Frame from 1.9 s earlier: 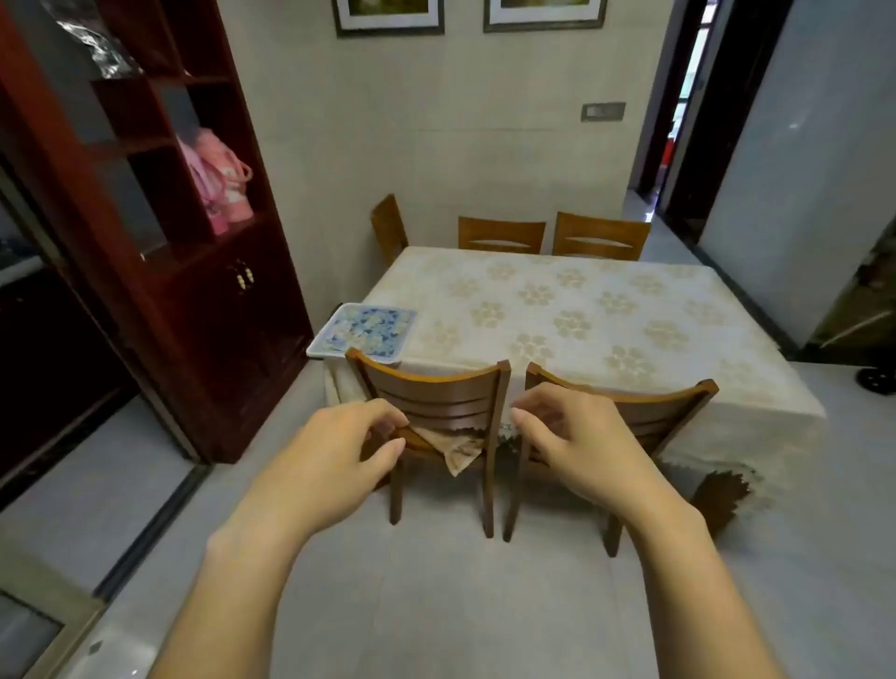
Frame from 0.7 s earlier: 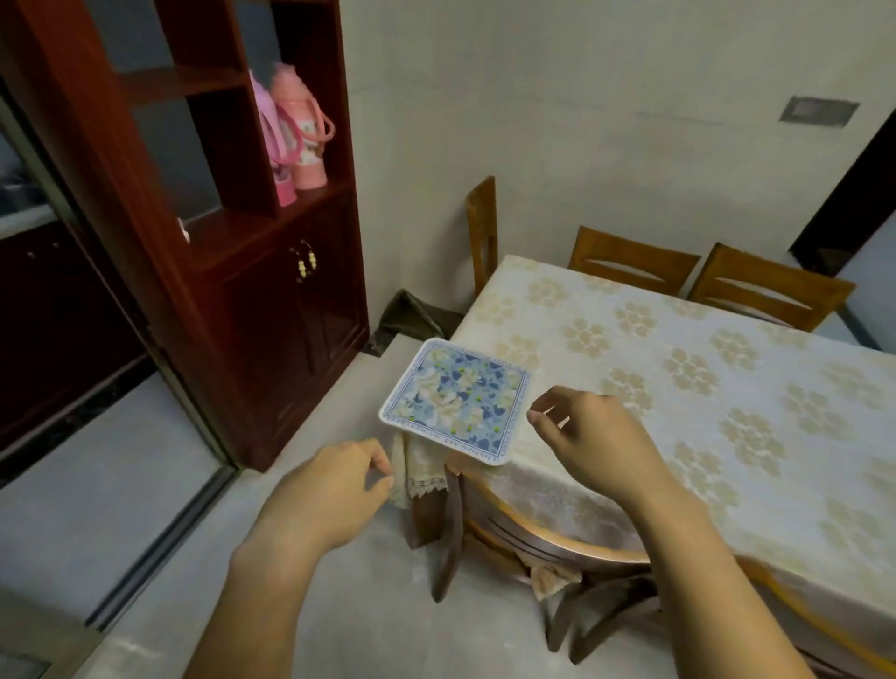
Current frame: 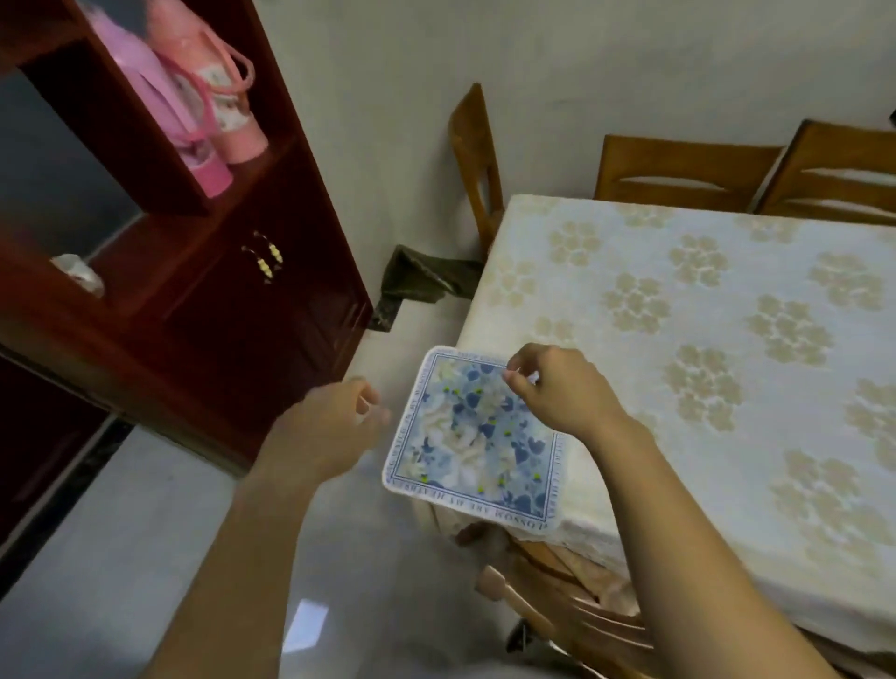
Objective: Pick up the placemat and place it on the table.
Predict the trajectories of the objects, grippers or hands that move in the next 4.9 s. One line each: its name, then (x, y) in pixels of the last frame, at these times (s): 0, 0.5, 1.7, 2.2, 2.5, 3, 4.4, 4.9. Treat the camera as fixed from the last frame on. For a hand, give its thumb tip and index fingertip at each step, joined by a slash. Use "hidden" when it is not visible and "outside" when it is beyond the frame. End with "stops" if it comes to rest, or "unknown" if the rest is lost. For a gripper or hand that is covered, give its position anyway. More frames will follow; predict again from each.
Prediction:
blue floral placemat: (479, 437) (478, 430) (494, 367) (575, 455) (609, 455) (674, 387) (577, 294) (575, 296)
left hand: (387, 412)/(377, 405) (439, 419)/(430, 368) (448, 329)/(447, 319) (491, 435)/(500, 419) (515, 433)/(522, 419) (584, 369)/(590, 359) (541, 313)/(521, 314) (523, 319)/(511, 301)
right hand: (504, 373)/(509, 375) (517, 447)/(557, 439) (561, 405)/(568, 396) (699, 555)/(685, 533) (752, 551)/(738, 522) (792, 476)/(784, 462) (665, 307)/(667, 295) (615, 360)/(629, 354)

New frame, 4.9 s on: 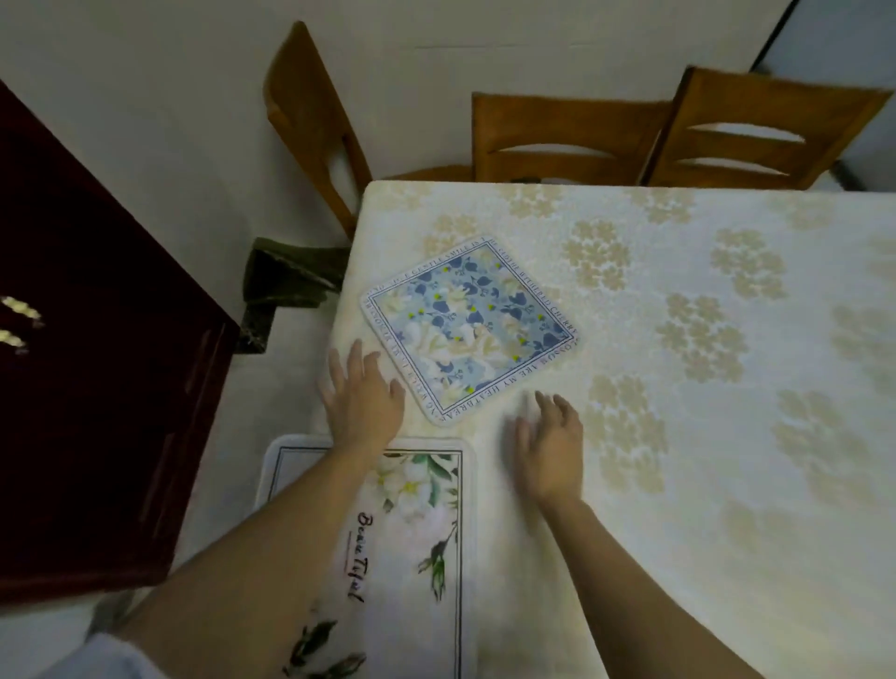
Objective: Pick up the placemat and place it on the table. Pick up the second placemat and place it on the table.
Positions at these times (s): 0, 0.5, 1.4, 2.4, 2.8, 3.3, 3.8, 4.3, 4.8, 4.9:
cream placemat with roses and script lettering: (361, 560) (379, 546) (412, 565) (841, 642) outside outside (874, 488) (793, 416) (738, 355) (736, 355)
left hand: (395, 384)/(377, 356) (297, 569)/(247, 510) (324, 568)/(338, 548) outside/(707, 657) outside/(889, 551) outside/(836, 519) (867, 586)/(828, 546) (748, 468)/(710, 421) (688, 384)/(657, 362) (685, 381)/(656, 361)
right hand: (520, 424)/(536, 404) (431, 593)/(479, 596) (473, 663)/(492, 614) outside outside outside outside outside (846, 401)/(854, 395) (847, 401)/(852, 395)

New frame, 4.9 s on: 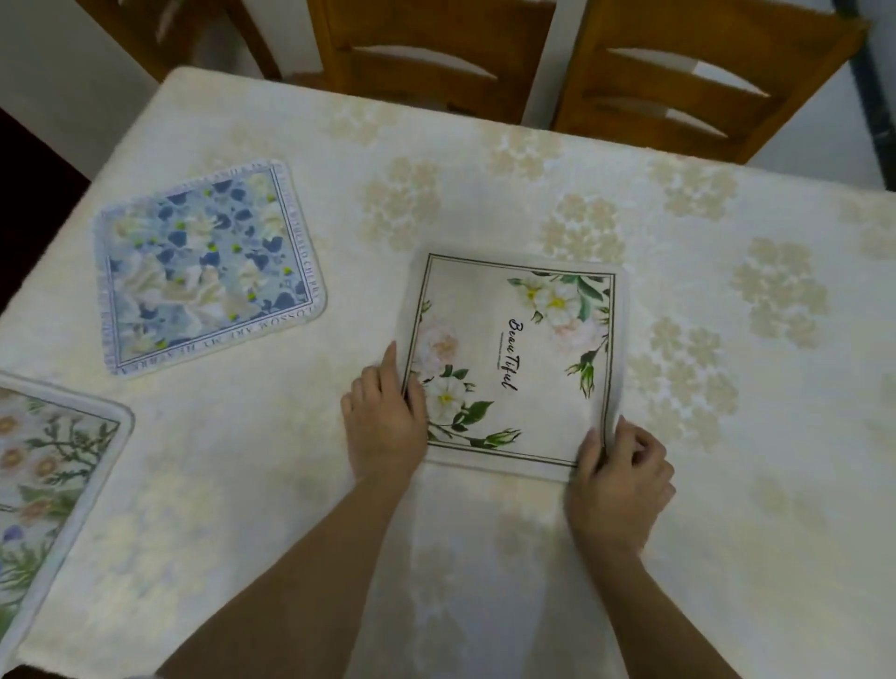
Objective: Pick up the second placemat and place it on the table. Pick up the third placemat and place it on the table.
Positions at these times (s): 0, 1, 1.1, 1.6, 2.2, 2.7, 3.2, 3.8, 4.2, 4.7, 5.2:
cream placemat with roses and script lettering: (511, 357) (483, 339) stops
wildflower placemat with BEAUTIFUL in capitals: (25, 497) (25, 497) (25, 497) (25, 497) (25, 497) (25, 497) (25, 497) (41, 487) (49, 503) (39, 500) outside
left hand: (411, 379)/(389, 349) (406, 394)/(383, 358) (408, 394)/(385, 361) (405, 611)/(382, 560) outside outside outside outside outside outside outside
right hand: (599, 440)/(618, 433) (591, 385)/(607, 362) (584, 386)/(609, 359) (437, 653)/(464, 601) outside outside outside outside/(30, 564) outside outside outside

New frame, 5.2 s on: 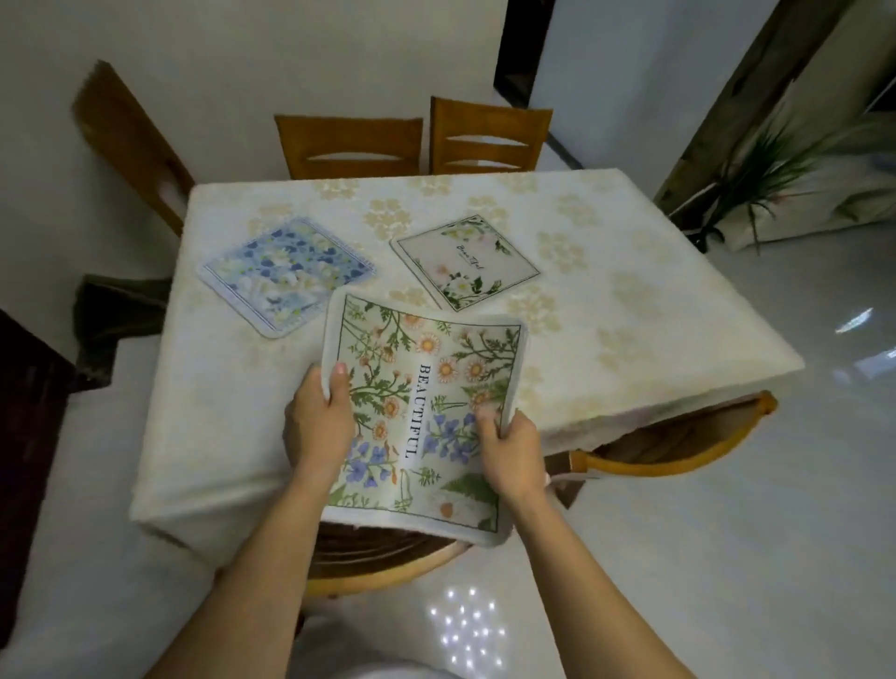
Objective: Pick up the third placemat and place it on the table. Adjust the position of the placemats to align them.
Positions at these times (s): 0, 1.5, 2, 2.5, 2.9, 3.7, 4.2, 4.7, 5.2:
wildflower placemat with BEAUTIFUL in capitals: (419, 413) (774, 291) (796, 261) (745, 242) (740, 257) (669, 262) (637, 256) stops
left hand: (337, 365)/(344, 376) (761, 264)/(747, 272) (767, 237)/(760, 248) (744, 221)/(729, 232) (763, 257)/(755, 258) (710, 280)/(685, 284) (689, 273)/(670, 281) (679, 260)/(655, 265) (707, 287)/(689, 291)
right hand: (481, 407)/(483, 416) (847, 316)/(838, 311) (861, 284)/(859, 281) (803, 256)/(794, 255) (785, 248)/(779, 249) (700, 237)/(696, 240) (660, 230)/(651, 229) (673, 248)/(638, 231) (681, 262)/(655, 257)

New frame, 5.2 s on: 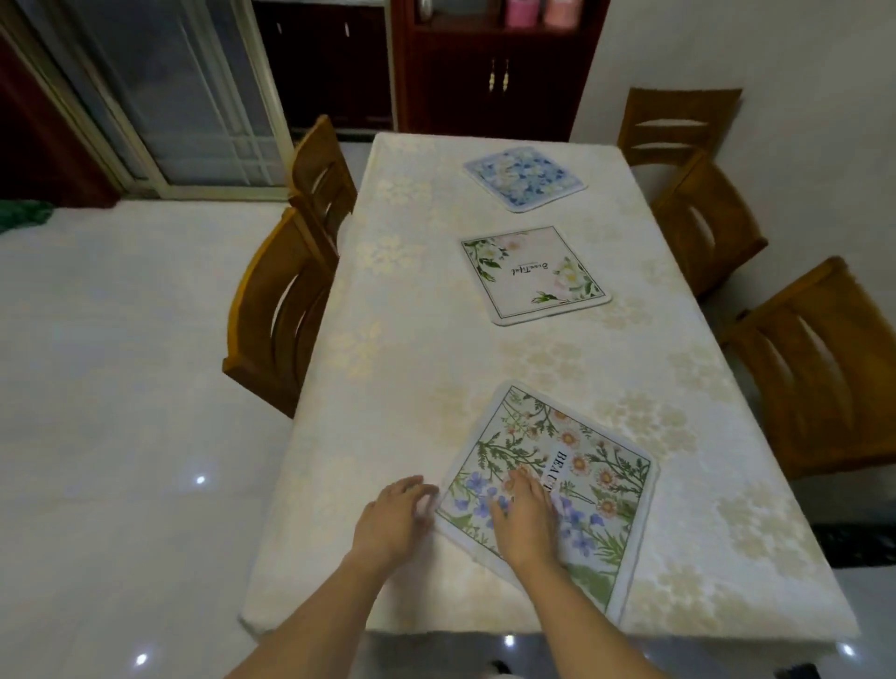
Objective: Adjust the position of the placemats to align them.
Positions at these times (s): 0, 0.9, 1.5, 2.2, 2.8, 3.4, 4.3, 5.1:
blue floral placemat: (524, 176) (524, 176) (524, 176) (524, 176) (524, 176) (524, 176) (519, 176) (500, 174)
wildflower placemat with BEAUTIFUL in capitals: (549, 487) (537, 456) stops
left hand: (431, 512)/(435, 483) outside (76, 168)/(85, 173) (220, 95)/(227, 99) (358, 94)/(365, 99) (413, 126)/(419, 133) (465, 172)/(479, 162) (470, 161)/(479, 155)
right hand: (490, 496)/(513, 469) (75, 284)/(90, 293) (162, 159)/(168, 170) (262, 89)/(263, 96) (388, 118)/(386, 123) (415, 145)/(413, 148) (513, 193)/(525, 209) (457, 197)/(454, 209)

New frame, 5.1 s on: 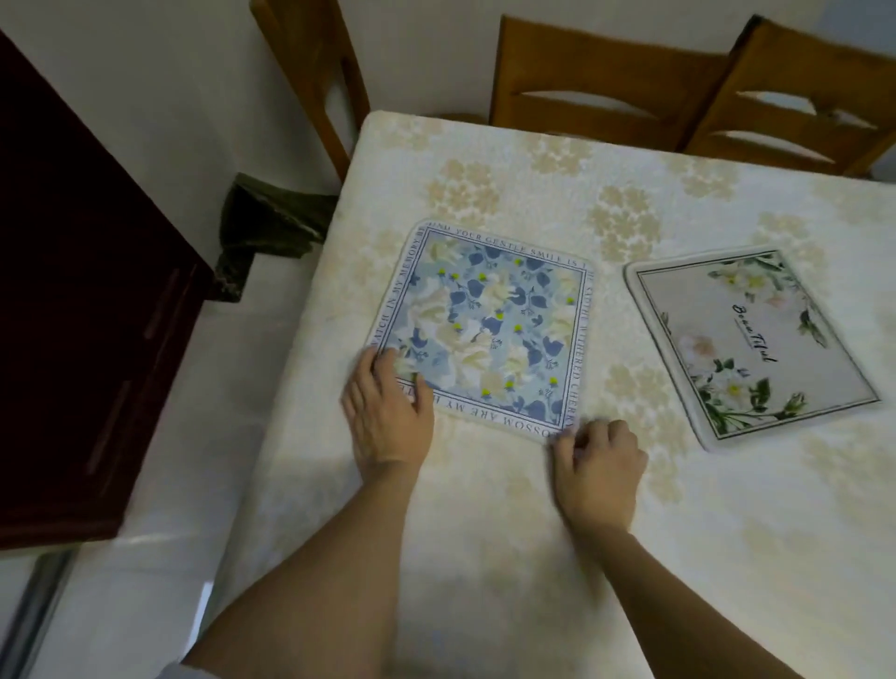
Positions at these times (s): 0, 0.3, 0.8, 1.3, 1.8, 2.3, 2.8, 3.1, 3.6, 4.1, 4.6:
cream placemat with roses and script lettering: (750, 340) (750, 340) (750, 340) (750, 340) (750, 340) (750, 340) (750, 340) (742, 342) (756, 354) (750, 356) (738, 355)
left hand: (416, 381)/(390, 355) (400, 372)/(370, 360) (402, 373)/(385, 371) (409, 370)/(391, 375) (458, 386)/(422, 347) (455, 388)/(422, 353) (757, 456)/(710, 394) (741, 451)/(703, 397) (706, 444)/(678, 397) (697, 429)/(665, 408) (697, 429)/(662, 400)
right hand: (572, 433)/(580, 443) (542, 423)/(589, 403) (526, 428)/(596, 391) (525, 427)/(586, 390) (542, 422)/(569, 388) (555, 419)/(585, 388) (794, 431)/(825, 405) (843, 403)/(879, 391) (839, 458)/(874, 438) (825, 466)/(870, 441) (824, 462)/(862, 430)

